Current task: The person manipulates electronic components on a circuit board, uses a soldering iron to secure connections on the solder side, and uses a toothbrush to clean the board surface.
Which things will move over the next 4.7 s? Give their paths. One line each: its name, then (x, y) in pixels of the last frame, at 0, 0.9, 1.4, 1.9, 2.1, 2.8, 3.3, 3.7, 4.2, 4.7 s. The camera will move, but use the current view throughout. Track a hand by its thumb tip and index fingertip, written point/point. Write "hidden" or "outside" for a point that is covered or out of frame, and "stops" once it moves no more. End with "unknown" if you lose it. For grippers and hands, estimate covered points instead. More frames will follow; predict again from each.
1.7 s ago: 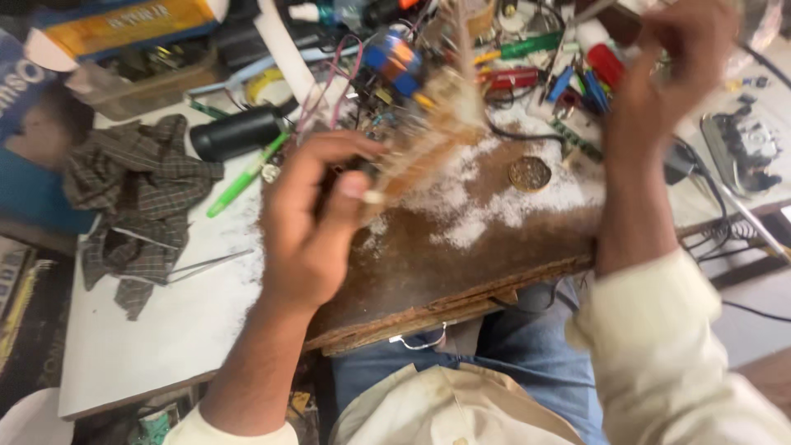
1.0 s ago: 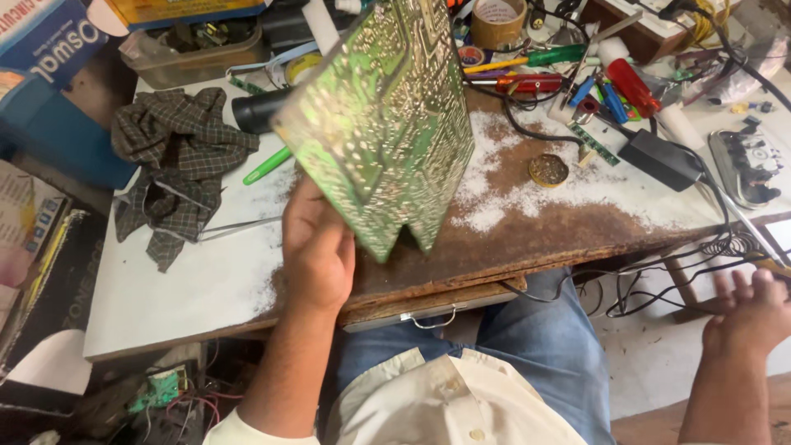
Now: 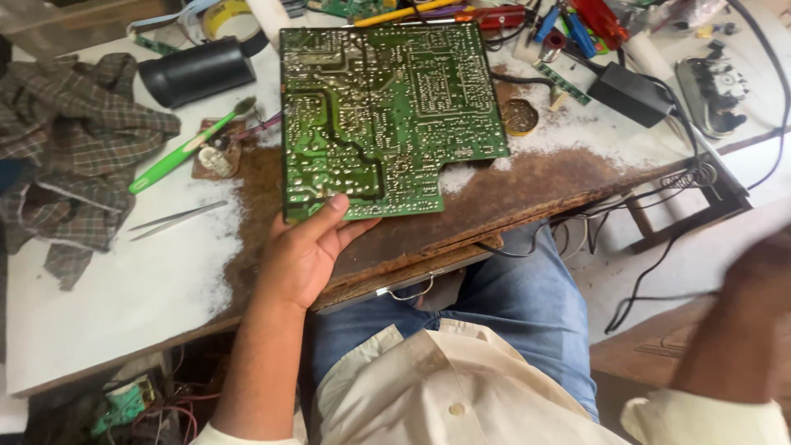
large green circuit board: (386, 117) (391, 117) (395, 124) (391, 134) stops
yellow soldering iron: hidden (676, 131) (515, 137) (507, 147) (506, 148) (503, 146) (499, 144) stops
left hand: (339, 200)/(344, 176) (354, 203)/(355, 185) (357, 206)/(356, 194) (353, 212)/(351, 200) (352, 211)/(350, 196) (348, 211)/(347, 194) stops
right hand: (754, 190)/(770, 179) (651, 134)/(671, 117) (529, 146)/(525, 121) (521, 149)/(517, 125) (521, 151)/(513, 128) (517, 146)/(509, 127) (516, 137)/(503, 131) stops

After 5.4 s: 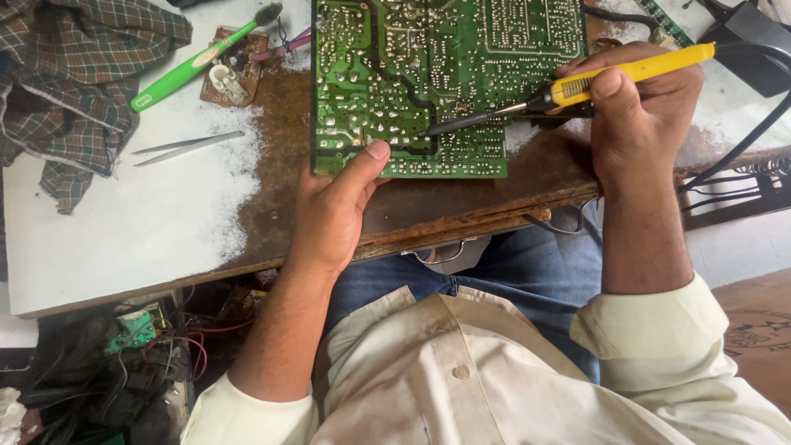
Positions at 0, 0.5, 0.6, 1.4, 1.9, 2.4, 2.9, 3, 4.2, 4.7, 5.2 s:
yellow soldering iron: (573, 88) (572, 88) (573, 89) (570, 88) (569, 91) (564, 94) (573, 93) (572, 92) (577, 94) (570, 113) (570, 113)
left hand: (376, 151)/(378, 124) (376, 151)/(373, 123) (375, 150)/(373, 123) (373, 151)/(374, 126) (372, 151)/(375, 125) (364, 148)/(374, 119) stops
right hand: (610, 82)/(580, 78) (607, 79)/(583, 79) (607, 80)/(583, 77) (607, 84)/(577, 80) (599, 81)/(574, 81) (591, 84)/(570, 84) (613, 78)/(584, 82) (612, 79)/(581, 82) (613, 86)/(584, 88) (592, 97)/(579, 96) (591, 93)/(577, 98)

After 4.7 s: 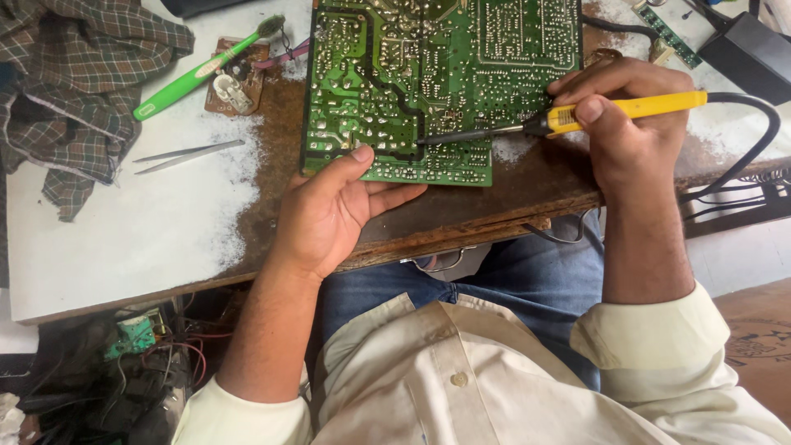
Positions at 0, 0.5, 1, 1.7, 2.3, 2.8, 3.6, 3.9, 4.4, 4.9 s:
large green circuit board: (435, 74) (435, 73) (435, 73) (434, 75) (433, 72) (438, 73) (454, 71) (462, 89) (460, 91) (463, 86)
yellow soldering iron: (566, 119) (566, 119) (564, 123) (562, 125) (562, 127) (569, 123) (593, 87) (597, 71) (593, 77) (630, 57)
right hand: (586, 102)/(575, 102) (585, 99)/(573, 104) (576, 107)/(566, 105) (575, 110)/(566, 107) (573, 114)/(567, 107) (589, 103)/(573, 105) (651, 73)/(605, 80) (651, 58)/(602, 68) (651, 62)/(601, 72) (639, 66)/(635, 53)

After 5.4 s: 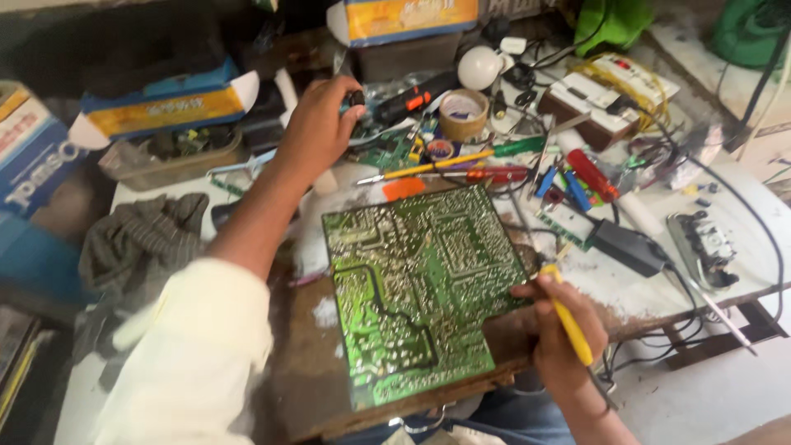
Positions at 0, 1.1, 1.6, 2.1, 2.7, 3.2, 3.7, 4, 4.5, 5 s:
large green circuit board: (426, 284) (426, 284) (426, 284) (426, 284) (425, 289) (419, 286) (420, 288) (424, 289) (442, 295) (436, 292)
yellow soldering iron: (556, 297) (540, 305) (698, 301) outside hidden hidden hidden hidden hidden hidden
left hand: (374, 102)/(368, 75) (382, 88)/(396, 52) (322, 329)/(325, 306) (331, 352)/(330, 326) (347, 378)/(333, 340) (365, 428)/(336, 372) (376, 435)/(358, 376) outside/(369, 393) outside/(378, 372) (426, 441)/(367, 362)
right hand: (539, 303)/(542, 280) (532, 323)/(536, 300) (705, 314)/(703, 299) outside (705, 346)/(705, 355) unknown

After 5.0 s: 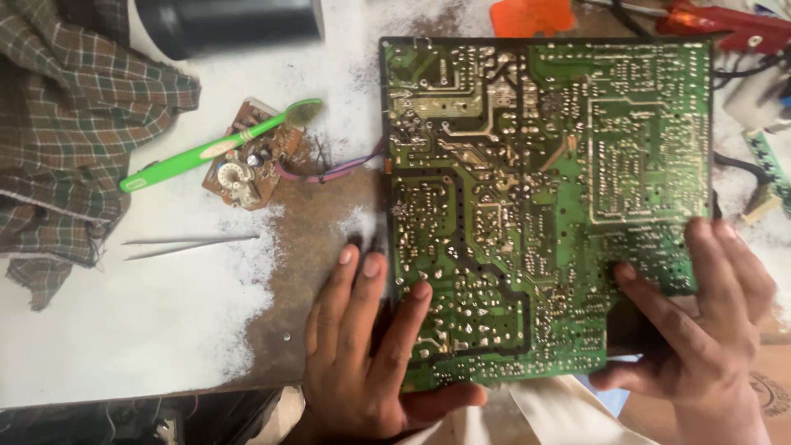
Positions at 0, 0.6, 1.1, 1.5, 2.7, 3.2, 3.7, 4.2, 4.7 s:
large green circuit board: (546, 208) (526, 188) (530, 180) (529, 176) (535, 196) (535, 196) (532, 201) (530, 188) (535, 186)
green toothbrush: (222, 146) (222, 146) (227, 86) (312, 163) (303, 292) stops
metal tweezers: (190, 245) (190, 245) (190, 245) (190, 245) hidden outside (548, 39) (537, 104) (537, 128)
left hand: (479, 397)/(415, 288) (249, 189)/(221, 152) (218, 118)/(211, 98) (276, 184)/(293, 145) (317, 239)/(311, 203) outside (422, 141)/(422, 17) (415, 207)/outside (415, 203)/(434, 1)
right hand: (589, 386)/(633, 265) (579, 349)/(629, 241) (572, 324)/(629, 227) (574, 323)/(629, 227) (597, 249)/(613, 192) outside (492, 75)/(507, 30) (463, 131)/(495, 96) (451, 139)/(479, 131)

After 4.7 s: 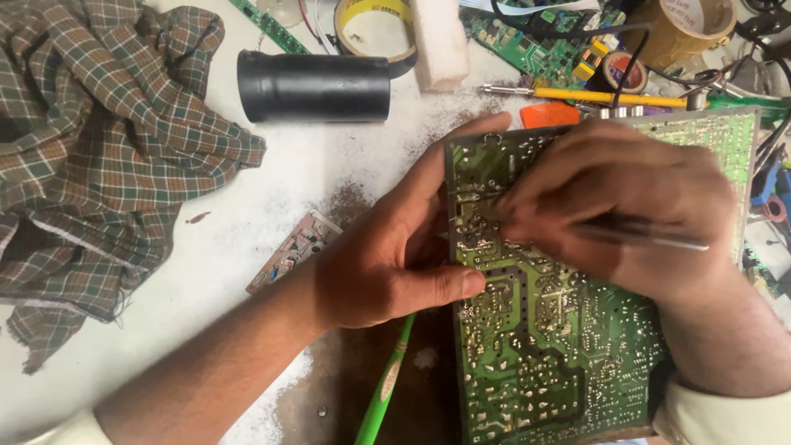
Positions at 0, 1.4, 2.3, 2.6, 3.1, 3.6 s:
large green circuit board: (593, 278) (579, 253) (567, 248) (571, 246) (585, 237) (587, 236)
metal tweezers: (606, 230) (563, 290) (542, 267) (537, 257) (553, 235) (557, 229)
left hand: (476, 288)/(498, 123) (442, 226)/(462, 88) (437, 224)/(455, 86) (432, 227)/(445, 82) (429, 232)/(445, 84) (434, 234)/(449, 77)
right hand: (512, 232)/(541, 227) (488, 319)/(501, 303) (490, 298)/(497, 284) (476, 276)/(498, 263) (483, 234)/(521, 228) (494, 216)/(524, 213)

